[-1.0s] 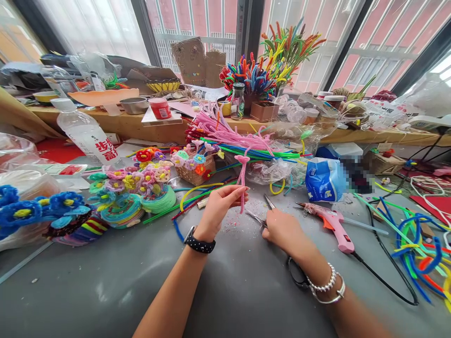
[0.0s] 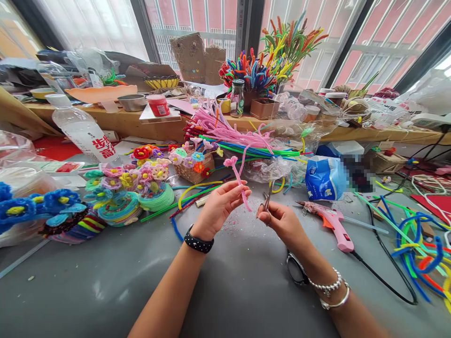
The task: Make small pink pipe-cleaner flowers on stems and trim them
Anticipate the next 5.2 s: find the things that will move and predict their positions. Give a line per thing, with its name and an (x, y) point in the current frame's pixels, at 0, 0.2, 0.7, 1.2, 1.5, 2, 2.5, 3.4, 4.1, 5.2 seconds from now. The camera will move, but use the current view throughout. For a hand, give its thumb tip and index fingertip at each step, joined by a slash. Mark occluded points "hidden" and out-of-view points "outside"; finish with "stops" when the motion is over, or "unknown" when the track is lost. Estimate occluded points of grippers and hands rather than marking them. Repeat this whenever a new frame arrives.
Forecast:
pink pipe-cleaner flower with stem: (239, 180) (245, 183) (248, 183) (243, 181) (240, 180) (238, 176) (241, 176) (241, 177) (242, 175) (233, 170)
small silver scissors: (266, 207) (271, 203) (273, 203) (276, 202) (274, 202) (273, 202) (257, 224) (255, 224) (255, 225) (253, 218)
left hand: (244, 188)/(245, 184) (251, 193)/(253, 189) (255, 194)/(255, 188) (257, 197)/(256, 190) (257, 195)/(252, 190) (248, 189)/(246, 182) (247, 189)/(247, 180) (247, 189)/(249, 181) (248, 190)/(248, 185) (237, 184)/(240, 177)
right hand: (257, 214)/(262, 221) (257, 215)/(260, 217) (259, 213)/(259, 218) (262, 210)/(259, 214) (261, 206)/(260, 212) (267, 202)/(260, 220) (260, 236)/(254, 245) (258, 240)/(255, 246) (256, 242)/(259, 248) (247, 232)/(262, 242)

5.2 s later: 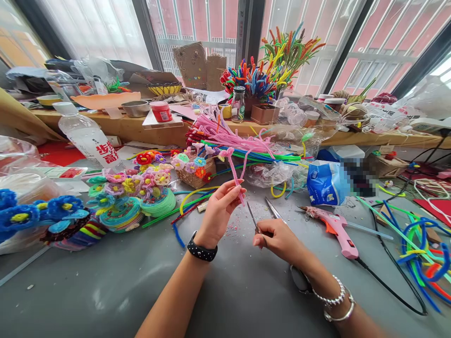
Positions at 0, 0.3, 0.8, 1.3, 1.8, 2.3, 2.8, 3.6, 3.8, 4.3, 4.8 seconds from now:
pink pipe-cleaner flower with stem: (235, 176) (241, 178) (241, 179) (237, 178) (250, 186) (240, 186) (245, 188) (248, 188) (250, 192) (253, 192) (242, 185)
small silver scissors: (255, 223) (255, 227) (257, 224) (262, 220) (277, 210) (265, 230) (261, 235) (259, 236) (259, 240) (257, 240) (255, 232)
left hand: (239, 189)/(242, 182) (246, 193)/(248, 187) (248, 193)/(248, 189) (245, 192)/(247, 189) (259, 201)/(261, 202) (248, 193)/(251, 198) (251, 195)/(254, 201) (253, 196)/(254, 205) (255, 199)/(257, 211) (254, 199)/(258, 211) (246, 190)/(250, 196)
right hand: (250, 238)/(265, 249) (253, 246)/(259, 250) (245, 236)/(266, 243) (255, 232)/(267, 242) (258, 217)/(261, 225) (271, 249)/(263, 251) (265, 256)/(262, 255) (265, 256)/(258, 259) (266, 260)/(260, 263) (264, 261)/(257, 261) (247, 245)/(260, 252)

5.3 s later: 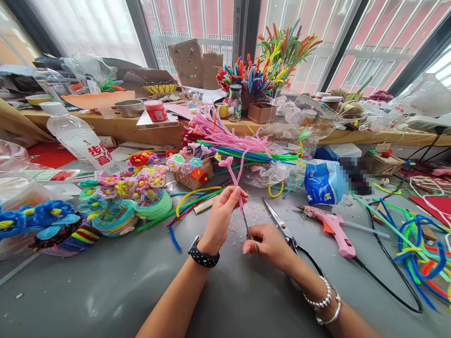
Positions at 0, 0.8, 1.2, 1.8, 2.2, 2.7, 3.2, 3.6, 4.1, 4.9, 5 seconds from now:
pink pipe-cleaner flower with stem: (235, 184) (237, 183) (235, 183) (234, 186) (235, 186) (230, 186) (236, 187) (242, 190) (237, 188) (258, 187) (258, 187)
small silver scissors: (249, 232) (249, 231) (249, 230) (248, 235) (248, 235) (251, 235) (251, 237) (251, 236) (251, 232) (261, 220) (262, 220)
left hand: (240, 191)/(245, 197) (244, 192)/(247, 198) (241, 191)/(246, 198) (236, 189)/(238, 190) (237, 190)/(239, 192) (232, 187)/(233, 187) (237, 190)/(239, 192) (243, 193)/(245, 196) (239, 191)/(239, 194) (262, 208)/(259, 215) (262, 208)/(259, 216)
right hand: (242, 244)/(255, 251) (242, 244)/(253, 253) (237, 239)/(256, 250) (234, 255)/(255, 255) (234, 248)/(260, 250) (234, 241)/(258, 251) (246, 249)/(253, 253) (245, 250)/(256, 253) (242, 242)/(257, 254) (249, 225)/(262, 239) (249, 224)/(262, 237)

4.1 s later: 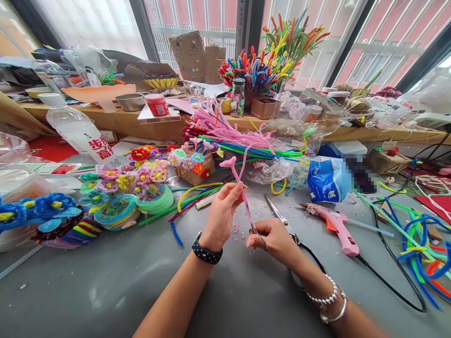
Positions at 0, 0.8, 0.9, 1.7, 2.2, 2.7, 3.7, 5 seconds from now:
pink pipe-cleaner flower with stem: (240, 184) (261, 183) (261, 183) (264, 188) (264, 185) (259, 183) (261, 186) (260, 189)
small silver scissors: (254, 228) (264, 217) stops
left hand: (242, 186)/(242, 190) (265, 204)/(261, 212) (265, 205)/(262, 212) (264, 209)/(261, 218) (263, 208)/(261, 217) (263, 207)/(260, 217) (262, 210)/(256, 219) (264, 206)/(258, 218)
right hand: (244, 238)/(258, 251) (252, 222)/(264, 236) (251, 220)/(264, 234) (263, 224)/(263, 235) (262, 224)/(261, 237) (256, 223)/(266, 238) (260, 221)/(262, 240) (259, 223)/(260, 240)

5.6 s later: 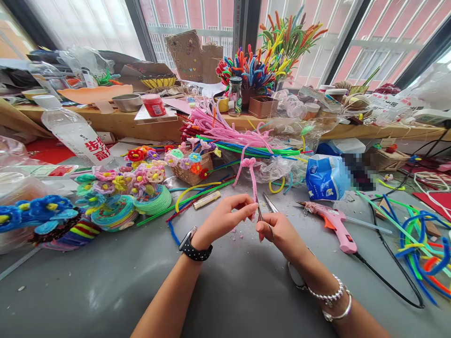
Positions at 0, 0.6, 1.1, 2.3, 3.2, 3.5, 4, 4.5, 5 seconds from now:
pink pipe-cleaner flower with stem: (254, 188) (256, 188) (258, 189) (255, 194) (252, 194) (253, 192) (254, 197) (252, 197) (257, 198)
left hand: (258, 206)/(252, 218) (258, 207)/(254, 218) (259, 210)/(254, 222) (259, 210)/(253, 220) (258, 214)/(249, 223) (259, 210)/(253, 219) (258, 217)/(250, 226) (253, 211)/(249, 220) (256, 209)/(251, 220)

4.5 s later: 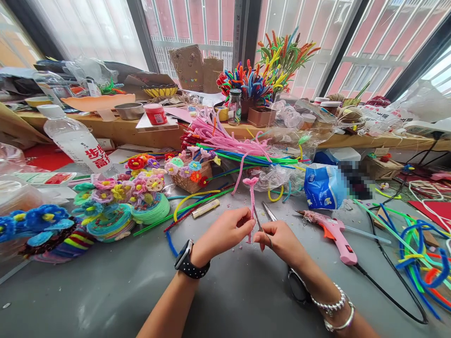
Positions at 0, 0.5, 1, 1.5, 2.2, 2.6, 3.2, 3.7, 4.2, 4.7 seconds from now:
right hand: (250, 234)/(265, 251) (259, 232)/(258, 251) (262, 229)/(259, 250) (261, 230)/(260, 250) (257, 231)/(266, 246) (257, 229)/(267, 246) (260, 232)/(265, 244) (262, 233)/(265, 245) (261, 232)/(259, 245) (260, 228)/(263, 244)

